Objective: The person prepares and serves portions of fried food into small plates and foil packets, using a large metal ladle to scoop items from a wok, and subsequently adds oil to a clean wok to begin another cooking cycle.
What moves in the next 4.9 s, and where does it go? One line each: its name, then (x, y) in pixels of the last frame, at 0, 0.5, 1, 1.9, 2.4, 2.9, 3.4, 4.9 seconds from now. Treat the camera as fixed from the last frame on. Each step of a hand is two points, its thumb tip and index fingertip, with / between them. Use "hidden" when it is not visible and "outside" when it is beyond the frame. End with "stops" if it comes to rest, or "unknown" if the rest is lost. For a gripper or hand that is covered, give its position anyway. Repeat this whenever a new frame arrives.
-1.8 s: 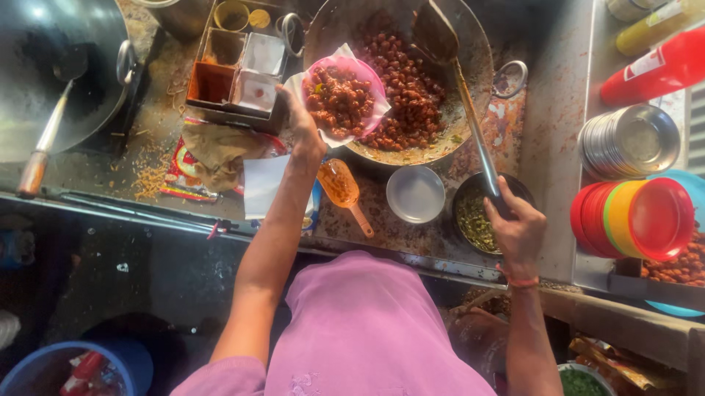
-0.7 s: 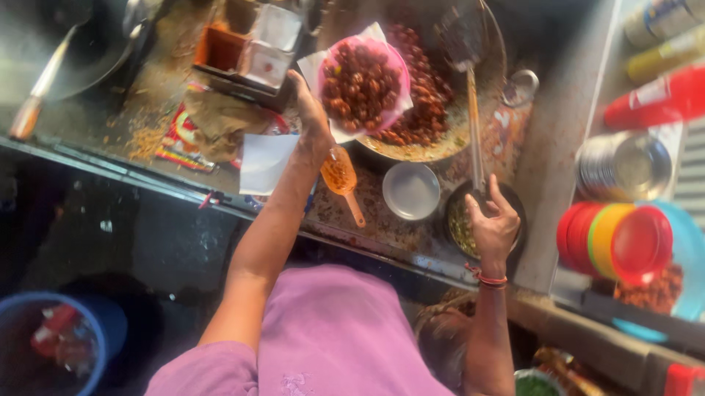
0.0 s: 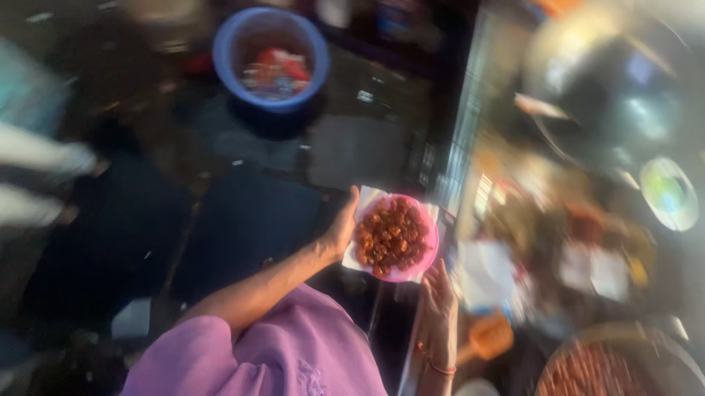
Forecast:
pink paper-lined plate of fried food: (394, 236) (194, 208) (91, 104) outside outside outside hidden hidden
metal ladle with wooden handle: (548, 110) hidden hidden hidden hidden hidden hidden outside
left hand: (351, 187)/(389, 199) (158, 202)/(200, 180) (82, 117)/(116, 100) outside outside outside (140, 94)/(140, 94) outside
right hand: (421, 281)/(443, 261) (251, 206)/(245, 190) (148, 94)/(143, 81) (161, 95)/(176, 96) (185, 89)/(196, 91) (225, 122)/(229, 126) (263, 156)/(268, 156) outside

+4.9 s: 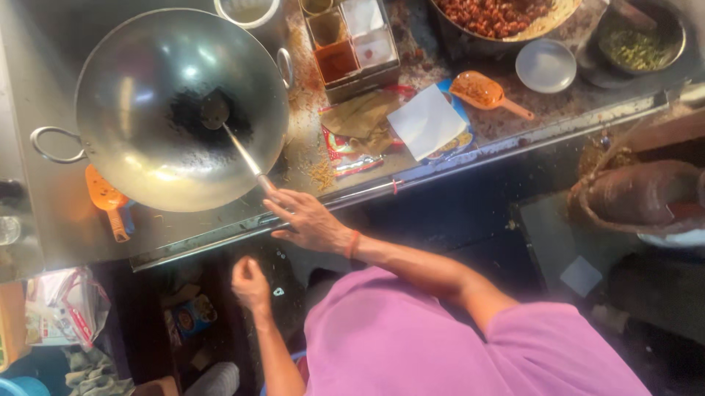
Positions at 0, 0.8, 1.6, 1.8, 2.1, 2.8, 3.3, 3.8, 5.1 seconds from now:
metal ladle with wooden handle: (243, 152) (256, 138) (226, 81) (309, 131) (216, 71) (250, 114) (300, 122) stops
stack of white paper sheets: (426, 122) (426, 122) (426, 122) (426, 122) (426, 122) (426, 122) (426, 122) (501, 91) (685, 98)
left hand: (252, 262)/(249, 259) (81, 149)/(45, 136) (110, 127)/(75, 113) (113, 126)/(87, 114) (111, 128)/(85, 117) (97, 169)/(76, 151) (271, 161)/(261, 141) (452, 146)/(448, 131) (608, 108)/(603, 107)
right hand: (278, 239)/(270, 203) (300, 169)/(294, 174) (249, 107)/(250, 91) (313, 114)/(330, 108) (241, 109)/(245, 96) (283, 159)/(282, 141) (453, 139)/(465, 122) (489, 141)/(490, 143) (631, 121)/(621, 118)

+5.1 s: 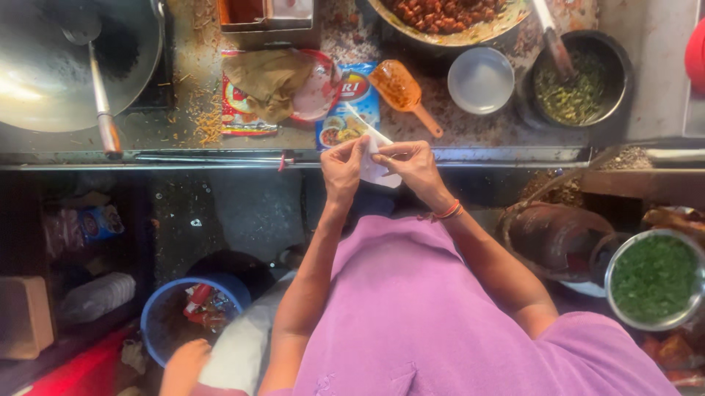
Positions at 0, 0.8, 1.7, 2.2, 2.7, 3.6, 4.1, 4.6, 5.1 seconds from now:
long sauce-stained metal serving ladle: (546, 24) (546, 24) (546, 24) (546, 24) (546, 24) (546, 24) (546, 24) outside outside
stack of white paper sheets: (374, 156) (356, 94) (319, 71) stops
white paper liner sheet: hidden (444, 69) (409, 102) (350, 106) (354, 95) (447, 14) (390, 34) (340, 52) (349, 38)
small steel plate: hidden hidden hidden hidden hidden (449, 17) (398, 34) (343, 59) (352, 41)
left hand: (365, 140)/(369, 136) (325, 106)/(325, 110) (405, 83)/(400, 77) (341, 92)/(332, 91) (342, 81)/(333, 77) (441, 90)/(482, 43) (375, 49)/(373, 47) (304, 68)/(318, 63) (307, 48)/(327, 47)
right hand: (377, 158)/(375, 152) (458, 89)/(460, 87) unknown

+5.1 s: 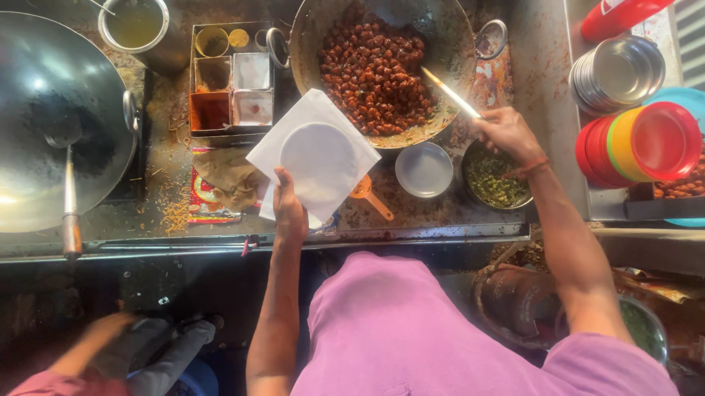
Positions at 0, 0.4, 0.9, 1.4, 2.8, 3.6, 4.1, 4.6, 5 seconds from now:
long sauce-stained metal serving ladle: (446, 91) (474, 100) (438, 120) (450, 107) (443, 123) (470, 103) (440, 125) stops
orange plastic scoop: (366, 190) (366, 190) (366, 190) (366, 190) (366, 190) (366, 190) (366, 203) (365, 173) (380, 121)
white paper liner sheet: (314, 157) (329, 127) (375, 80) (376, 72) (367, 74) (346, 90) (309, 186) (294, 269) (290, 294)
small steel plate: (317, 160) (333, 132) (376, 85) (376, 77) (367, 76) (344, 92) (306, 190) (290, 274) (287, 299)
left hand: (277, 171)/(297, 162) (297, 137)/(308, 130) (331, 74)/(359, 66) (330, 68)/(354, 63) (314, 71)/(340, 57) (288, 100)/(298, 92) (251, 213)/(272, 183) (247, 315)/(262, 269) (247, 347)/(260, 294)
right hand: (476, 122)/(473, 122) (504, 145)/(497, 141) (501, 195)/(502, 168) (508, 191)/(515, 159) (506, 196)/(512, 163) (491, 140)/(500, 126) (381, 215)/(391, 190) (405, 183)/(398, 173) (397, 117)/(398, 126)

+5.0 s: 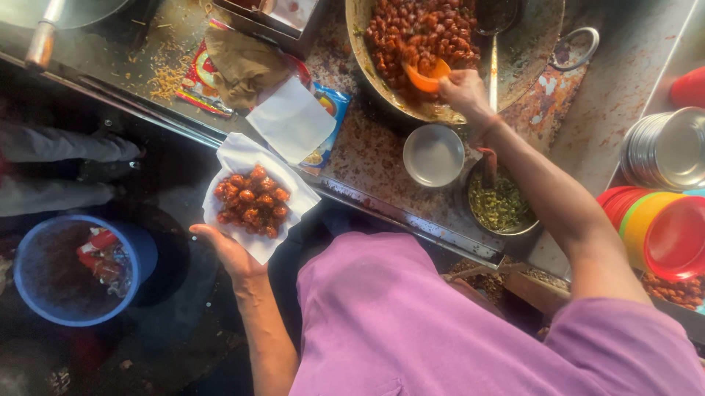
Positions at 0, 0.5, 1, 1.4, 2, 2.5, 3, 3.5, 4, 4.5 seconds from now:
orange plastic scoop: (427, 73) (425, 36) (428, 30) (419, 33) (191, 230) outside outside outside outside outside
white paper liner sheet: (256, 199) (242, 197) (235, 203) (215, 244) outside outside outside outside outside outside
small steel plate: (251, 202) (237, 202) (229, 206) (211, 248) outside outside outside outside outside outside
left hand: (192, 225)/(227, 185) (175, 228)/(208, 185) (167, 238)/(202, 192) (154, 291)/(185, 239) outside outside outside outside outside outside
right hand: (444, 85)/(440, 94) (441, 56)/(440, 38) (448, 63)/(459, 33) (456, 65)/(465, 34) (263, 203)/(249, 179) outside outside outside outside outside

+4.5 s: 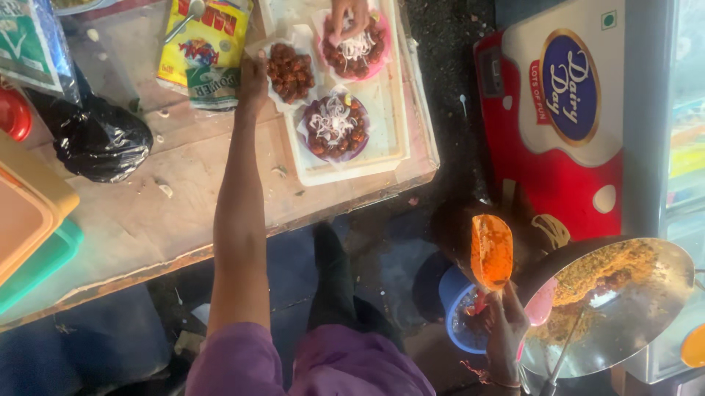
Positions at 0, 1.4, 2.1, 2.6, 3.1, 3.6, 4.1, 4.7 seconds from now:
orange plastic scoop: (491, 253) outside outside outside outside outside outside outside
left hand: (263, 44)/(251, 41) (369, 376)/(369, 367) outside outside outside outside outside outside
right hand: (491, 294)/(500, 274) outside outside outside outside outside outside outside

